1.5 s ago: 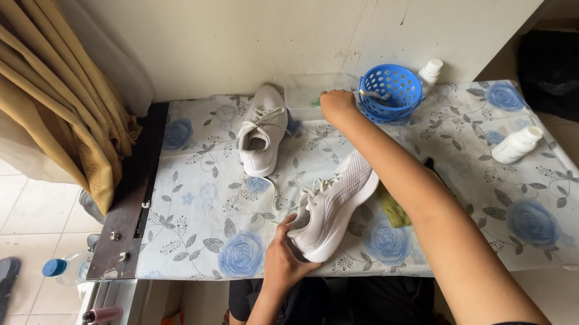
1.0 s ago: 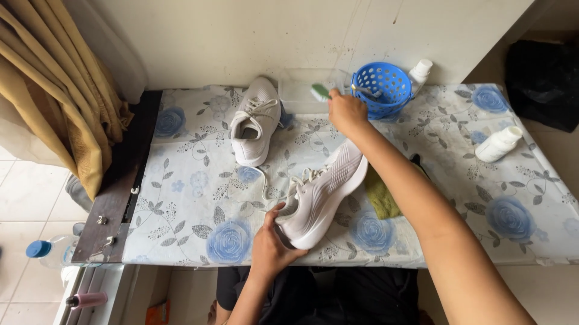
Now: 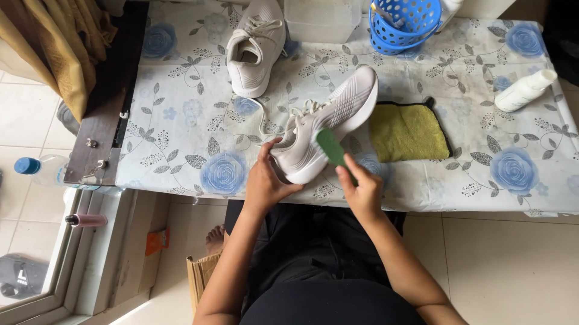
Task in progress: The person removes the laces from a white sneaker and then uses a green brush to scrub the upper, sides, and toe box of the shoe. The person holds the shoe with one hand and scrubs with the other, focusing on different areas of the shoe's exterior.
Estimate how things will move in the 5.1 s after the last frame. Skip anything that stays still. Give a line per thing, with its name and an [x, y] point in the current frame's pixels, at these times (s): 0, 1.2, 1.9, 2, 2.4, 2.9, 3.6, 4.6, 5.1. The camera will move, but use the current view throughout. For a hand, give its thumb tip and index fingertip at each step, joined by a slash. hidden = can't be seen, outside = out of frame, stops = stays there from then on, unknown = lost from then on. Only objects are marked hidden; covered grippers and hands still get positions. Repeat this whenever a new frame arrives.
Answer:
green scrub brush: [337, 155] [330, 177] [327, 188] [328, 187] [340, 188] [361, 156] [337, 155] [322, 159] [334, 149]
left hand: [303, 185]/[271, 144] [304, 184]/[274, 145] [307, 183]/[273, 144] [307, 183]/[273, 145] [306, 183]/[273, 146] [312, 184]/[282, 148] stops
right hand: [340, 169]/[344, 155] [349, 166]/[341, 163] [339, 173]/[327, 174] [340, 177]/[337, 173] [354, 187]/[359, 184] [378, 161]/[362, 165] [349, 149]/[355, 161] [319, 168]/[337, 165] [328, 162]/[348, 155]

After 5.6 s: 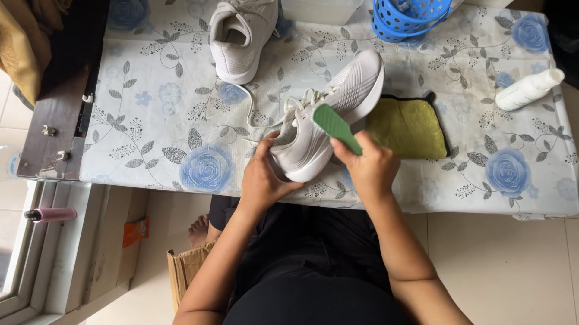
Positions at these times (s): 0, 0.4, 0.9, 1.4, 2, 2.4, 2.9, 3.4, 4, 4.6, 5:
green scrub brush: [343, 133] [340, 131] [318, 156] [327, 160] [335, 164] [348, 150] [357, 136] [352, 131] [333, 148] [319, 156] [311, 160]
right hand: [329, 142]/[353, 145] [325, 141]/[352, 142] [304, 170]/[334, 168] [314, 172]/[340, 168] [327, 174]/[352, 172] [340, 163]/[362, 153] [360, 125]/[378, 131] [332, 135]/[371, 125] [308, 155]/[350, 139] [298, 164]/[337, 148] [288, 168]/[329, 150]

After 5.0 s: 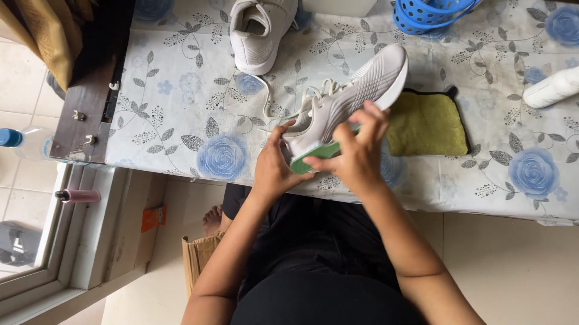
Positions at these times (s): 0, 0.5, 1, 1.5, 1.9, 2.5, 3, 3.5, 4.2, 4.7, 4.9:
green scrub brush: [326, 152] [324, 157] [349, 144] [356, 122] [334, 136] [356, 121] [353, 130] [353, 148] [344, 150] [351, 144] [349, 145]
right hand: [302, 158]/[345, 142] [299, 160]/[344, 148] [326, 147]/[370, 137] [336, 126]/[372, 122] [311, 137]/[355, 134] [330, 121]/[377, 121] [328, 130]/[373, 133] [326, 146]/[372, 146] [321, 152]/[363, 146] [329, 146]/[370, 142] [325, 147]/[366, 144]

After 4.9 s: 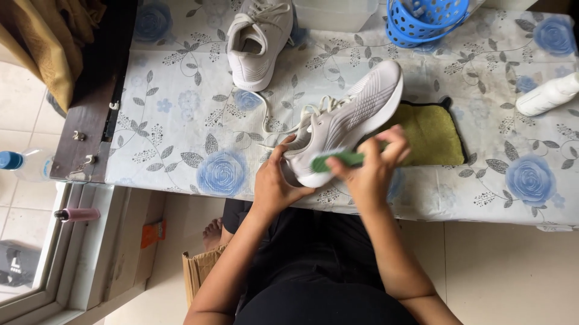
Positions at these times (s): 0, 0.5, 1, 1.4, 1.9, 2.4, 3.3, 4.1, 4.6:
green scrub brush: [348, 160] [341, 165] [390, 135] outside outside outside [383, 133] [363, 134] [376, 122]
right hand: [325, 162]/[365, 157] [318, 170]/[358, 160] [385, 132]/[399, 140] outside/[361, 4] outside outside [382, 150]/[390, 132] [360, 148]/[371, 131] [378, 137]/[385, 120]

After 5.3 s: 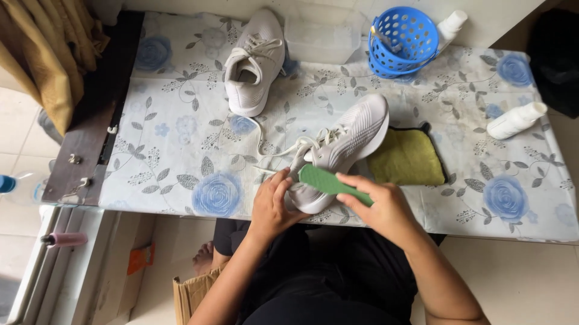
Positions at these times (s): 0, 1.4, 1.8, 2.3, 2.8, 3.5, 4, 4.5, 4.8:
white sneaker: [339, 151] [331, 140] [334, 140] [344, 147] [347, 148] [346, 137] [348, 126] stops
green scrub brush: [333, 184] [376, 140] [374, 131] [365, 142] [369, 141] [374, 136] [375, 139] [381, 138] [377, 140]
left hand: [316, 209]/[290, 179] [288, 178]/[300, 164] [294, 185]/[303, 161] [318, 196]/[312, 167] [320, 199]/[317, 169] [319, 201]/[318, 171] [335, 147]/[330, 139] [339, 145]/[334, 143] [344, 155]/[340, 145]
right hand: [342, 200]/[336, 179] [385, 144]/[376, 130] [383, 129]/[386, 136] [371, 140]/[385, 146] [378, 139]/[387, 143] [381, 132]/[390, 142] [380, 150]/[382, 142] [383, 151]/[388, 144] [384, 154]/[385, 147]

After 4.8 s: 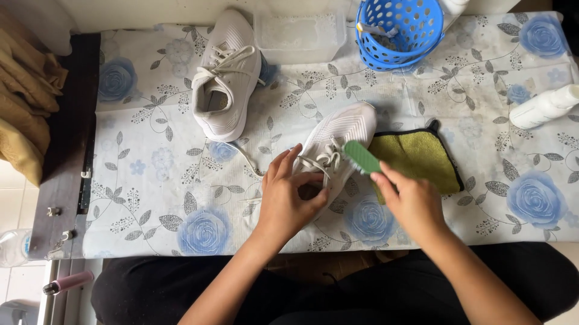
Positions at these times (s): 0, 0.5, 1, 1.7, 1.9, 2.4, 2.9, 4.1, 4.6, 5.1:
white sneaker: [327, 160] [323, 162] [328, 161] [328, 162] [329, 158] [330, 159] [330, 157] [318, 168] [309, 182] [306, 178]
green scrub brush: [368, 163] [353, 172] [338, 199] [366, 169] [343, 208] [353, 168] [345, 181] [379, 143] [360, 162] [339, 187]
left hand: [326, 193]/[322, 179] [325, 194]/[327, 178] [325, 203]/[327, 186] [328, 194]/[329, 180] [326, 192]/[333, 183] [323, 190]/[331, 176] [324, 191]/[330, 175] [299, 187]/[303, 174] [296, 205]/[289, 202] [290, 200]/[279, 203]
right hand: [376, 180]/[378, 169] [360, 194]/[365, 177] [346, 217]/[348, 199] [370, 186]/[374, 174] [352, 230]/[357, 206] [357, 187]/[361, 166] [353, 202]/[350, 179] [386, 160]/[383, 144] [368, 177]/[365, 159] [349, 203]/[344, 178]

